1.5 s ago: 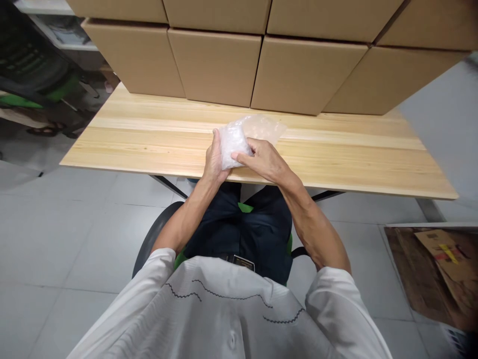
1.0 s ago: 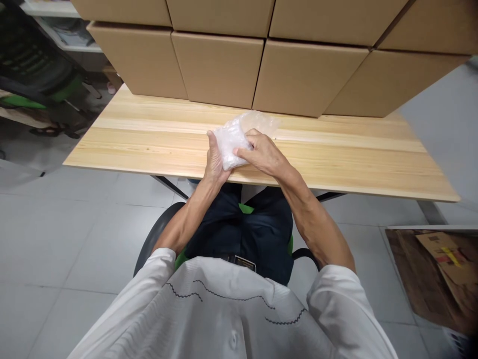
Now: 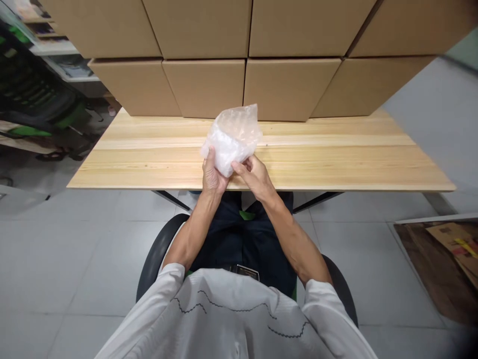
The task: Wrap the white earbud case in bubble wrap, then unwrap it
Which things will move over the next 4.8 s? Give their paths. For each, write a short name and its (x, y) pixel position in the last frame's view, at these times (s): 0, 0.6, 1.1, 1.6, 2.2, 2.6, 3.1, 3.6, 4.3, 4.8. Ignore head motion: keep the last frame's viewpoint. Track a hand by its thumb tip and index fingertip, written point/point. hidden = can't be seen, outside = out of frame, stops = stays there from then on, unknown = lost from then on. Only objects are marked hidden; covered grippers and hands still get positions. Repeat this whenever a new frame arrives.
bubble wrap sheet: (233, 138) (245, 126) (241, 131) (240, 143) (242, 152) (243, 149) stops
left hand: (211, 138)/(222, 136) (240, 161)/(229, 142) (238, 158)/(232, 150) (235, 172)/(226, 154) (237, 158)/(231, 152) (238, 158)/(234, 148) (236, 157)/(238, 146) (234, 152)/(236, 143) (235, 148)/(237, 145) (244, 160)/(235, 142)
right hand: (230, 162)/(233, 156) (251, 158)/(253, 140) (254, 156)/(251, 148) (246, 160)/(251, 144) (261, 171)/(259, 160) (241, 169)/(235, 156) (244, 163)/(238, 154) (242, 160)/(236, 155) (241, 155)/(237, 151) (244, 160)/(238, 155)

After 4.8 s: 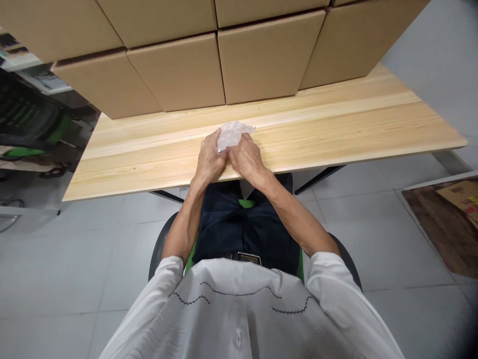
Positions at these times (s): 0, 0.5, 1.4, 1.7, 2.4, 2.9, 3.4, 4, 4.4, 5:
left hand: (232, 149)/(222, 130) (232, 150)/(226, 133) (236, 142)/(234, 127) (235, 139)/(238, 132) (234, 141)/(235, 130) (230, 142)/(232, 128) (234, 135)/(232, 127) (229, 131)/(235, 131) (229, 137)/(235, 125) (226, 135)/(236, 136)
right hand: (233, 149)/(227, 144) (240, 145)/(232, 138) (242, 146)/(233, 143) (242, 147)/(232, 143) (241, 153)/(231, 145) (245, 130)/(244, 113) (248, 131)/(245, 131) (243, 132)/(238, 121) (238, 141)/(233, 118) (238, 135)/(231, 129)

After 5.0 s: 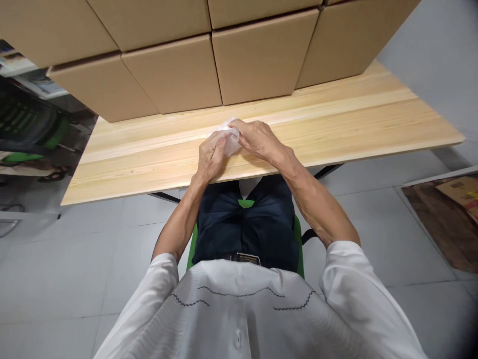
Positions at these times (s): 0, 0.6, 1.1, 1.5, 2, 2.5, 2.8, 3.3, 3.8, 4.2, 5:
left hand: (223, 136)/(233, 137) (217, 149)/(214, 135) (220, 144)/(220, 132) (222, 144)/(217, 141) (227, 138)/(215, 136) (232, 133)/(218, 139) (229, 133)/(224, 136) (231, 127)/(221, 144) (231, 123)/(221, 145) (228, 120)/(224, 143) (231, 125)/(222, 147)
right hand: (235, 136)/(228, 130) (235, 130)/(236, 137) (232, 133)/(233, 138) (237, 136)/(235, 138) (228, 128)/(233, 131) (232, 126)/(236, 132) (227, 126)/(233, 127) (225, 124)/(234, 136) (229, 133)/(236, 140) (233, 139)/(238, 140) (234, 141)/(237, 140)

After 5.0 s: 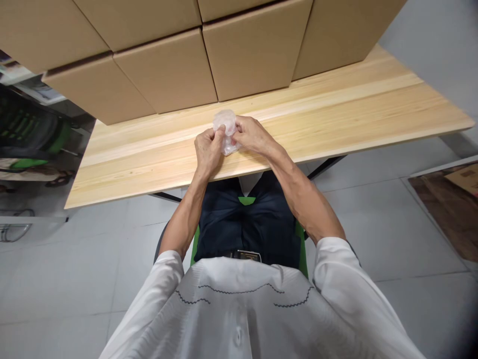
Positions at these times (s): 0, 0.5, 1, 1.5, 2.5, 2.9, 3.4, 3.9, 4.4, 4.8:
left hand: (226, 121)/(218, 144) (227, 123)/(222, 135) (229, 126)/(223, 135) (230, 126)/(222, 135) (231, 137)/(226, 134) (228, 136)/(226, 135) (227, 132)/(225, 136) (227, 129)/(226, 137) (225, 126)/(222, 141) (203, 119)/(203, 125)

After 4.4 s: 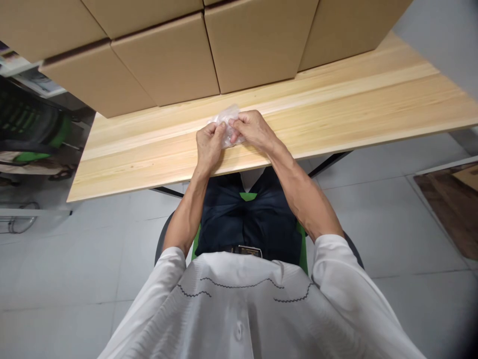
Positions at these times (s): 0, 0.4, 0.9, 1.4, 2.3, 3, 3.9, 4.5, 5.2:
bubble wrap sheet: (229, 125) (223, 120) (224, 122) (222, 120) (218, 126) (223, 129) (232, 121) (246, 130) (225, 153)
white earbud case: hidden hidden hidden hidden (223, 135) (272, 116) (284, 118) stops
left hand: (227, 119)/(224, 136) (204, 112)/(205, 118) (165, 118)/(184, 125) (222, 119)/(219, 125) (207, 113)/(208, 129) (193, 108)/(200, 127) (211, 91)/(207, 112) (216, 126)/(211, 121) (195, 96)/(189, 103)
right hand: (221, 119)/(234, 136) (227, 105)/(232, 121) (259, 93)/(248, 100) (230, 124)/(231, 120) (223, 139)/(224, 134) (272, 123)/(268, 111) (243, 103)/(241, 102) (254, 84)/(248, 89) (268, 120)/(262, 115)

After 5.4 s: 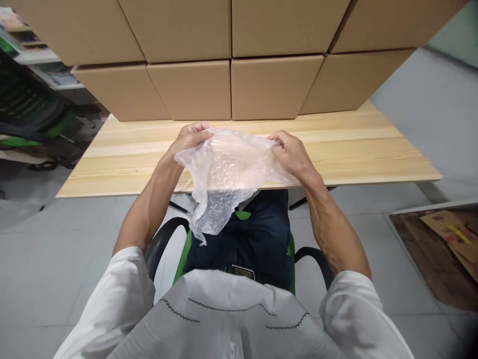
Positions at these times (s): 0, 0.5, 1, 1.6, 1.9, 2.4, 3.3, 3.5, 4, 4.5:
bubble wrap sheet: (232, 172) (239, 169) (237, 163) (222, 150) (224, 144) (229, 151) (218, 155) (214, 165) (203, 162) (203, 153)
left hand: (218, 129)/(209, 131) (217, 154)/(214, 149) (201, 151)/(196, 155) (178, 120)/(167, 112) (234, 190)/(237, 159) (236, 183)/(242, 176) (185, 160)/(178, 162) (183, 148)/(174, 156) (173, 138)/(167, 142) (217, 188)/(220, 158)
right hand: (272, 151)/(264, 142) (266, 126)/(265, 141) (270, 122)/(279, 139) (266, 125)/(267, 139) (262, 132)/(262, 140) (269, 155)/(275, 136) (229, 205)/(224, 207) (230, 198)/(218, 197) (258, 162)/(251, 163) (232, 177)/(227, 179)

